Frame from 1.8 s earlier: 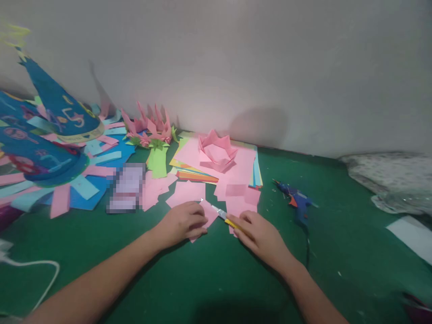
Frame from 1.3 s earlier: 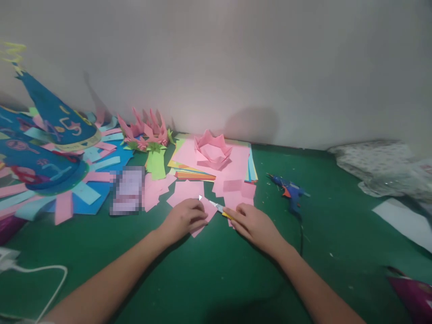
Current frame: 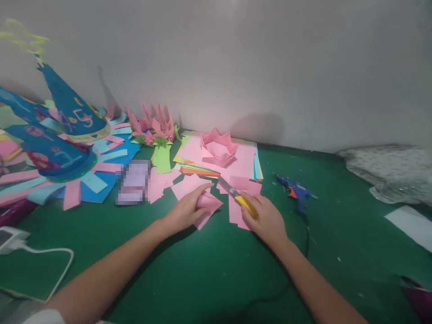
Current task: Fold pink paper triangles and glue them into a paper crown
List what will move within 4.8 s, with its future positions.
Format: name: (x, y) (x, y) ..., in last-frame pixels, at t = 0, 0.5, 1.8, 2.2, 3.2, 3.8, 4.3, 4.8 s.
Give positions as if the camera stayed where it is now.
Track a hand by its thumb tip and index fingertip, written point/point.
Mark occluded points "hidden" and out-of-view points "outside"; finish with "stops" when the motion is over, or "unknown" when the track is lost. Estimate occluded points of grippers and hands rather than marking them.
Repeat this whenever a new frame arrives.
pink paper piece: (207, 208) (196, 201) (188, 192) stops
pink paper piece: (236, 208) (236, 208) (217, 212) (220, 216) (218, 223) (217, 225) (215, 220) (210, 213)
left hand: (207, 209)/(213, 185) (209, 186)/(210, 184) (218, 197)/(218, 194) (225, 199)/(227, 204) (228, 205)/(226, 202) (228, 205)/(224, 206) (224, 199)/(219, 201) (216, 197)/(221, 191)
right hand: (246, 206)/(240, 193) (251, 204)/(246, 192) (246, 202)/(243, 192) (236, 210)/(229, 208) (229, 211)/(232, 219) (227, 212)/(231, 221) (236, 214)/(239, 220) (242, 203)/(240, 203)

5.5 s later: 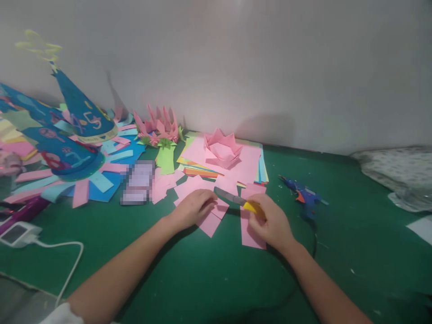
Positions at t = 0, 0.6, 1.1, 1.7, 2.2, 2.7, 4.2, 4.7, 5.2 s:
yellow utility knife: (248, 205) (246, 217) (244, 211) (244, 210) (242, 210) (240, 207) (248, 200) stops
pink paper piece: (214, 218) (213, 217) (216, 217) (216, 218) (216, 219) (216, 218) (215, 219) (214, 217) (203, 197)
left hand: (214, 204)/(217, 204) (211, 204)/(224, 205) (219, 214)/(220, 218) (221, 213)/(217, 220) (220, 214)/(217, 220) (221, 214)/(217, 221) (223, 222)/(221, 196) (220, 217)/(221, 196) (192, 187)/(200, 176)
right hand: (254, 212)/(247, 203) (255, 223)/(243, 217) (252, 216)/(241, 208) (250, 213)/(242, 208) (248, 213)/(240, 206) (245, 212)/(238, 204) (231, 217)/(219, 211) (248, 200)/(243, 185) (257, 195)/(251, 193)

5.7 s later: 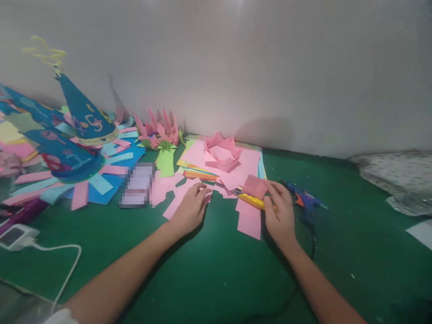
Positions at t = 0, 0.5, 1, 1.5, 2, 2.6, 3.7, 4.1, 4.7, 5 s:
pink paper strip: (254, 189) (250, 183) (220, 214) (218, 225) (219, 228) (222, 231) (224, 234) (210, 210) (200, 196) (204, 194)
left hand: (209, 199)/(214, 192) (216, 205)/(217, 191) (222, 202)/(217, 197) (224, 210)/(219, 199) (225, 207)/(223, 204) (228, 212)/(227, 209) (225, 213)/(225, 216) (205, 191)/(204, 191) (195, 183)/(193, 179) (207, 196)/(200, 181)
right hand: (268, 197)/(263, 180) (267, 204)/(277, 181) (243, 213)/(239, 194) (234, 222)/(227, 214) (233, 215)/(224, 212) (231, 213)/(230, 217) (232, 216)/(232, 222) (250, 205)/(247, 199) (254, 203)/(246, 194) (262, 203)/(253, 198)

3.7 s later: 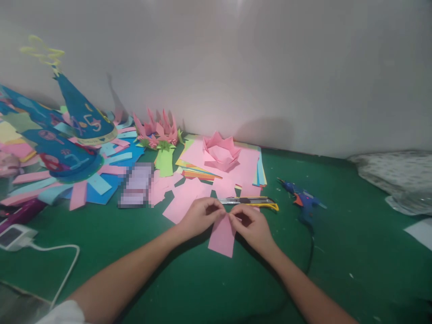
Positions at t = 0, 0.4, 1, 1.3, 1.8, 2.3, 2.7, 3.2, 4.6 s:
yellow utility knife: (248, 202) (248, 201) (247, 198) (250, 205) (246, 211) (244, 208) (242, 209) (243, 205) (240, 201)
pink paper strip: (223, 234) (209, 209) (198, 196) (202, 194) (210, 203) (213, 205) stops
left hand: (224, 213)/(223, 216) (204, 191)/(203, 191) (193, 182)/(192, 179) (206, 196)/(199, 181) (202, 199)/(211, 190) (207, 203)/(217, 202) (210, 211)/(222, 215) stops
right hand: (231, 216)/(231, 221) (248, 204)/(246, 199) (253, 202)/(244, 194) (261, 203)/(252, 198) (255, 206)/(248, 203) (241, 212)/(242, 204) (243, 210)/(237, 206) (243, 210)/(237, 205) (237, 205)/(231, 200)

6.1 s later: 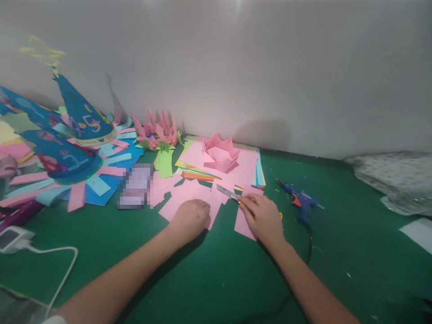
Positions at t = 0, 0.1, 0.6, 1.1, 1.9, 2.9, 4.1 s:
pink paper strip: (243, 221) (243, 221) (243, 221) (249, 214) (236, 201) (231, 229) (223, 225)
left hand: (200, 213)/(205, 219) (199, 213)/(203, 218) (212, 211)/(222, 205) (211, 214)/(223, 203) (222, 215)/(212, 186) (226, 211)/(223, 209) (219, 206)/(219, 205)
right hand: (242, 204)/(239, 199) (242, 204)/(240, 196) (253, 197)/(252, 194) (259, 197)/(264, 186) (253, 214)/(250, 211) (234, 220)/(219, 200) (223, 206)/(222, 211)

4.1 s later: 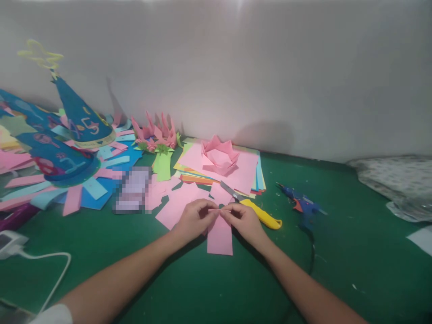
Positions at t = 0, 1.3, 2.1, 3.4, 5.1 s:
yellow utility knife: (251, 206) (251, 206) (246, 205) (236, 220) (228, 213)
pink paper strip: (220, 232) (217, 232) (205, 220) stops
left hand: (217, 211)/(217, 210) (217, 210)/(214, 207) (212, 228)/(211, 203) (211, 231)/(204, 231) (213, 228)/(206, 228)
right hand: (221, 211)/(220, 216) (222, 212)/(226, 216) (244, 206)/(242, 197) (236, 223)/(229, 221) (231, 215)/(224, 212)

